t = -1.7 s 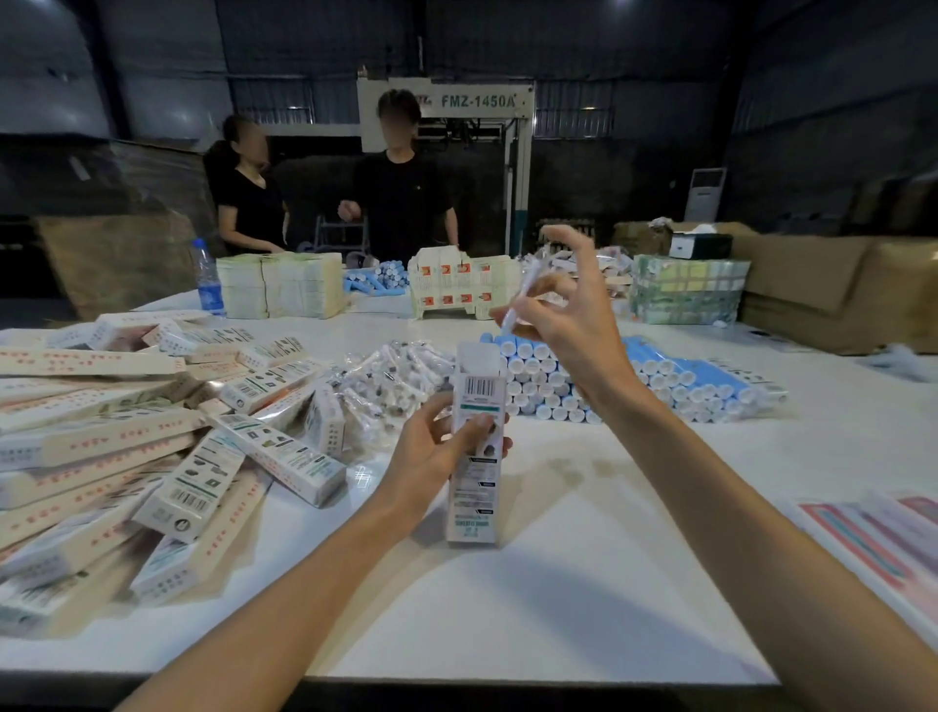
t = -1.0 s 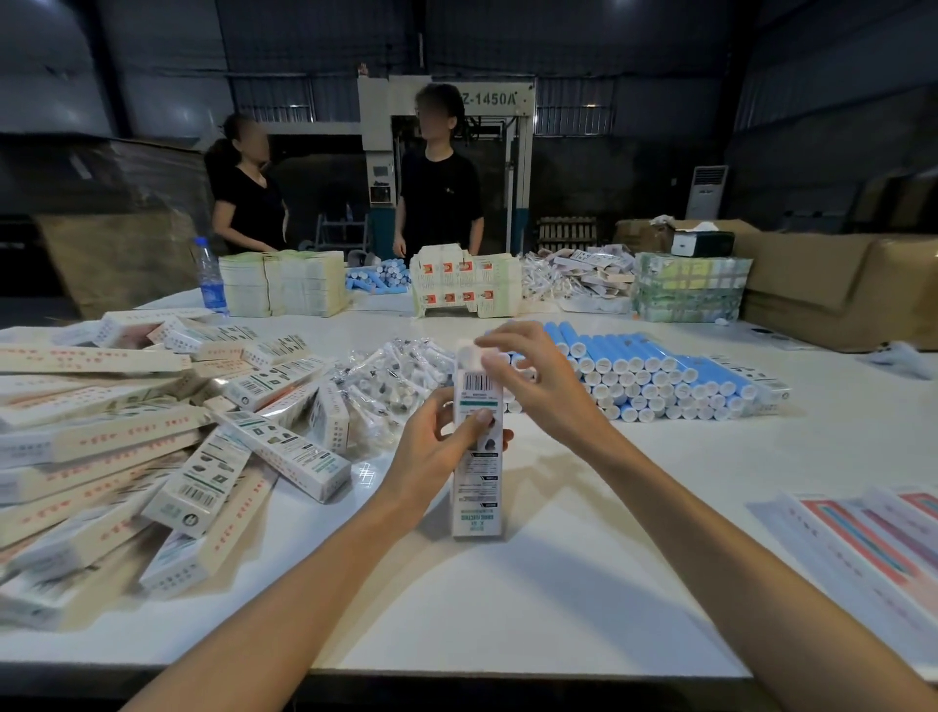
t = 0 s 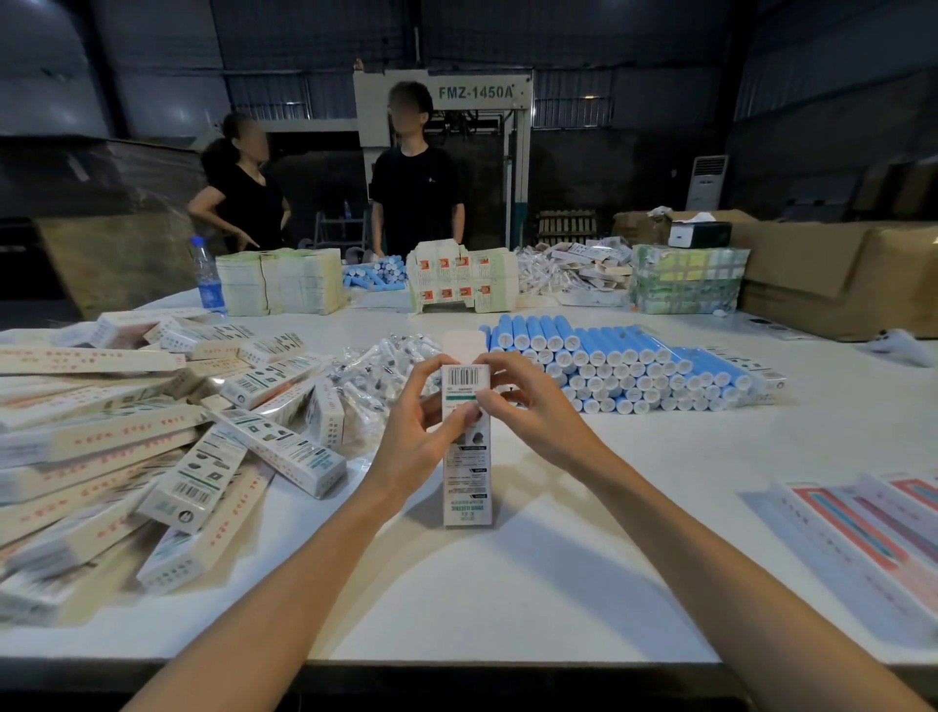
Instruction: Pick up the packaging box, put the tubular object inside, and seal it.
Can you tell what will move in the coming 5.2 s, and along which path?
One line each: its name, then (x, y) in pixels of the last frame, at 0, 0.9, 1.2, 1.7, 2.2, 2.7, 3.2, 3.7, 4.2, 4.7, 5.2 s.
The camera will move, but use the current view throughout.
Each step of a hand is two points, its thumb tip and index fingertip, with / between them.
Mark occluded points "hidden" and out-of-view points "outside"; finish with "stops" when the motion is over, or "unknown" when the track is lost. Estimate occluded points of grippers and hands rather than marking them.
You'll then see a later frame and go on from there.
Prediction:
white printed packaging box: (467, 445) (466, 448) (465, 454) (465, 455) (465, 463) (462, 462) (478, 452) (516, 452) (860, 493) (911, 529) (904, 538)
left hand: (477, 402)/(456, 361) (476, 408)/(459, 366) (479, 410)/(462, 367) (478, 409)/(448, 359) (474, 407)/(461, 372) (473, 410)/(456, 378) (468, 411)/(426, 399) (495, 425)/(470, 390) (535, 495)/(555, 488) (529, 503)/(545, 510) (496, 483)/(512, 482)
right hand: (479, 386)/(473, 369) (480, 354)/(459, 343) (474, 360)/(461, 359) (471, 364)/(460, 363) (484, 381)/(471, 366) (478, 383)/(464, 374) (468, 407)/(477, 380) (518, 430)/(504, 430) (839, 502)/(881, 473) (888, 530)/(923, 500) (558, 398)/(567, 417)

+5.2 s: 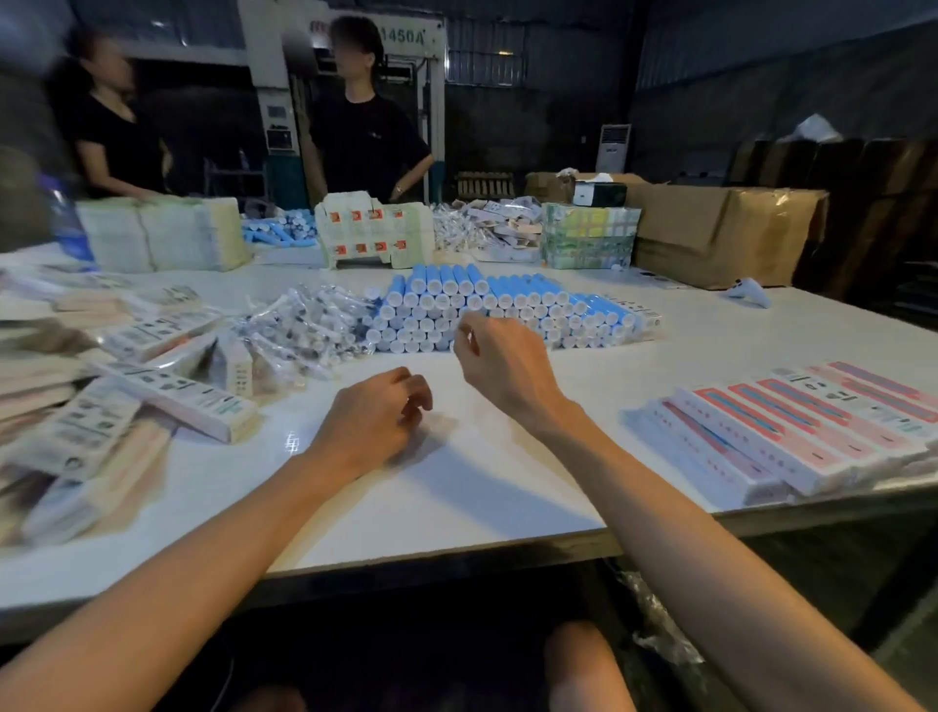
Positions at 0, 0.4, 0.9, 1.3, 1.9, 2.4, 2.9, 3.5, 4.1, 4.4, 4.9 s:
white printed packaging box: (230, 364) (230, 364) (238, 334) (244, 309) (340, 311) (358, 344) (370, 329) (404, 344) (408, 345) (403, 344) (294, 346)
blue tube: hidden hidden hidden hidden hidden (484, 278) (472, 255) (473, 231) (424, 233) (410, 261) hidden
left hand: (408, 411)/(423, 409) (361, 378)/(369, 381) (259, 349)/(231, 354) (252, 322)/(242, 320) (362, 314)/(361, 297) (372, 311)/(374, 328) (382, 313)/(380, 308) (409, 332)/(395, 319) (417, 330)/(401, 321) (411, 324)/(398, 316) (279, 331)/(271, 332)
right hand: (461, 328)/(469, 345) (402, 351)/(405, 361) (401, 355)/(401, 370) (398, 357)/(397, 371) (435, 314)/(427, 315) (480, 271)/(488, 278) (475, 259)/(493, 244) (470, 226)/(473, 225) (415, 239)/(428, 182) (407, 274)/(411, 245) (323, 356)/(319, 349)

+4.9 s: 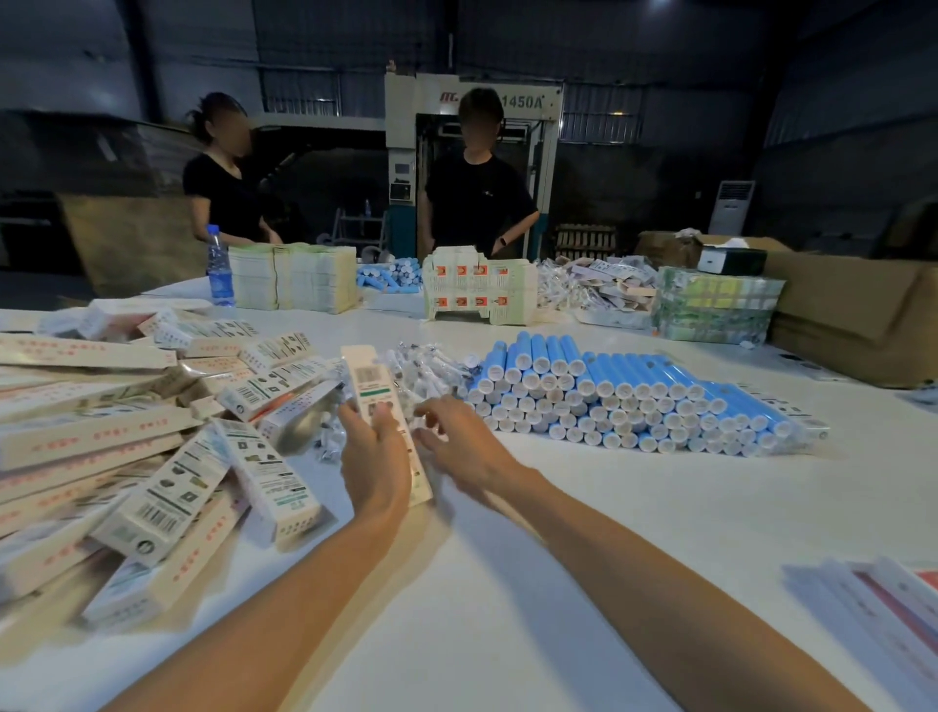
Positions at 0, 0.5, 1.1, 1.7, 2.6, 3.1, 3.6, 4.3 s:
white printed packaging box: (387, 423) (418, 420) (517, 458) (520, 460) (519, 460) (519, 462) stops
small clear-wrapped white piece: hidden (453, 416) (578, 326) (520, 359) hidden hidden hidden hidden
left hand: (374, 404)/(367, 401) (410, 396)/(411, 398) (528, 439)/(506, 424) (526, 441)/(512, 426) (526, 437)/(507, 371) (523, 440)/(510, 376) (520, 442)/(509, 373) (524, 441)/(493, 375)
right hand: (415, 432)/(412, 423) (465, 421)/(461, 422) (603, 336)/(595, 325) (512, 355)/(524, 345) (533, 408)/(529, 385) (534, 362)/(529, 356) (544, 373)/(523, 350) (524, 370)/(515, 364)

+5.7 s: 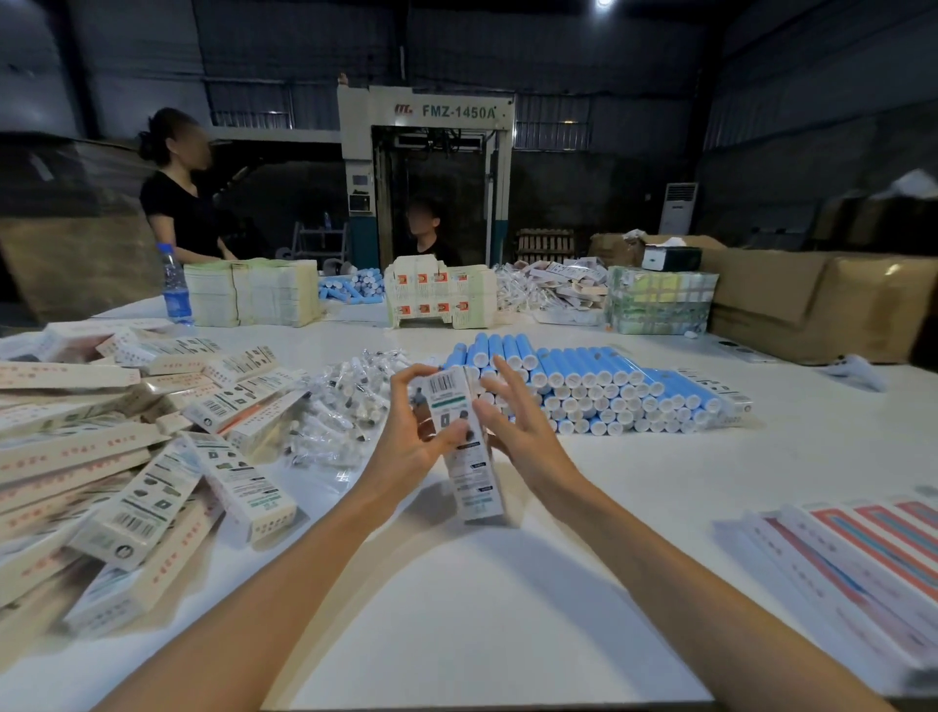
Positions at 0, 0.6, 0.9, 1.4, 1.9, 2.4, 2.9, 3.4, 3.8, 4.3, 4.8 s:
white printed packaging box: (463, 443) (621, 392) (804, 409) (823, 442) (802, 453) stops
white printed packaging box: (242, 484) (242, 484) (242, 484) (242, 484) (242, 484) (242, 484) (250, 500) (207, 501) (354, 428) (393, 433) (405, 425)
left hand: (465, 422)/(437, 374) (507, 481)/(516, 443) (503, 483)/(524, 468) (516, 500)/(533, 489) (510, 507)/(526, 507) (450, 449)/(458, 443) (286, 434)/(196, 410) (286, 393)/(232, 375) (358, 342)/(397, 398) (433, 386)/(417, 382) (399, 394)/(409, 386)
right hand: (475, 399)/(479, 366) (615, 371)/(627, 378) (788, 405)/(820, 425) (815, 449)/(843, 450) (775, 392)/(797, 402) (480, 423)/(485, 448) (475, 443)/(474, 463) (467, 445)/(468, 466) (459, 450)/(461, 470) (497, 398)/(491, 413) (528, 342)/(542, 356)

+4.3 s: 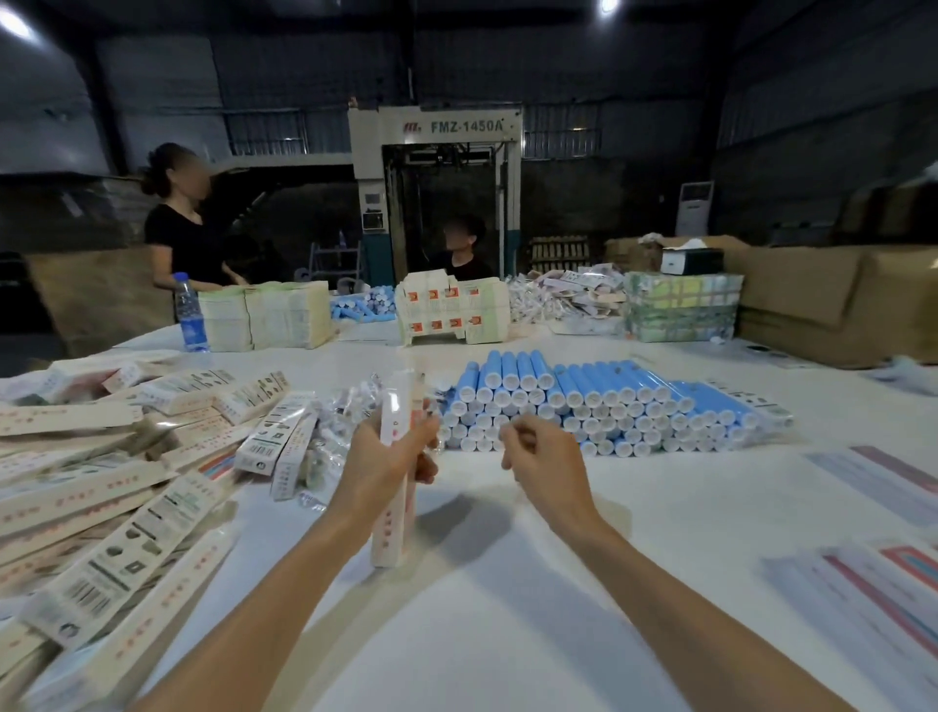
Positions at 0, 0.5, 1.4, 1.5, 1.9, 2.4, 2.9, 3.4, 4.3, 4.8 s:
white printed packaging box: (396, 470) (399, 455) (419, 471) (418, 472) (421, 475) (342, 467) (344, 458) (412, 476) (425, 481) (424, 486)
blue tube: hidden (540, 366) (500, 282) (475, 293) (443, 350) hidden hidden hidden hidden hidden
small clear-wrapped white piece: hidden hidden hidden hidden hidden hidden (399, 405) (469, 323) hidden hidden
left hand: (439, 415)/(423, 409) (405, 422)/(415, 413) (445, 433)/(435, 410) (446, 432)/(437, 408) (441, 429)/(434, 409) (334, 425)/(332, 419) (351, 418)/(350, 409) (437, 437)/(425, 418) (444, 438)/(434, 413) (446, 437)/(432, 393)
right hand: (510, 423)/(504, 440) (542, 359)/(557, 373) (492, 278)/(484, 281) (466, 290)/(469, 282) (434, 378)/(435, 315) (419, 410)/(411, 405) (418, 418)/(410, 401) (495, 313)/(482, 309) (467, 413)/(467, 383) (455, 433)/(452, 402)

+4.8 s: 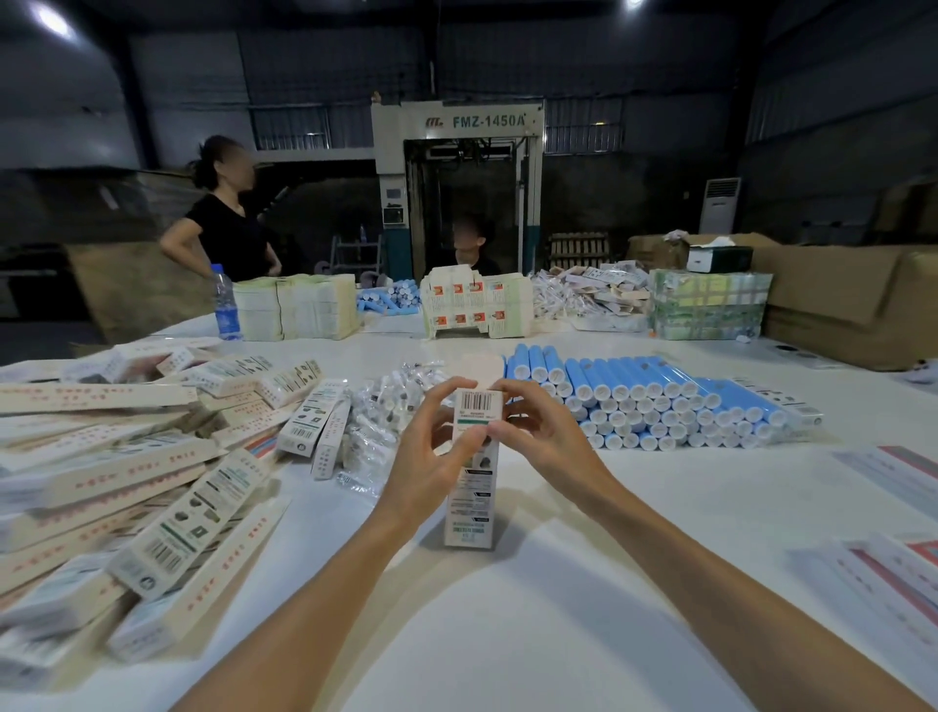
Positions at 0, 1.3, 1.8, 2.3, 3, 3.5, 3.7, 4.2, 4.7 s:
white printed packaging box: (473, 464) (472, 466) (470, 468) (470, 468) (474, 466) (534, 422) (680, 385) (870, 445) (860, 464)
left hand: (483, 424)/(470, 381) (481, 426)/(470, 382) (482, 426)/(467, 382) (484, 427)/(464, 375) (472, 421)/(449, 385) (486, 438)/(466, 396) (507, 486)/(530, 467) (518, 510)/(550, 501) (521, 519)/(547, 524)
right hand: (491, 420)/(489, 391) (494, 369)/(486, 370) (488, 388)/(486, 382) (491, 391)/(481, 385) (487, 413)/(486, 379) (539, 401)/(537, 409) (687, 383)/(708, 390) (856, 447)/(890, 449) (869, 457)/(890, 440)

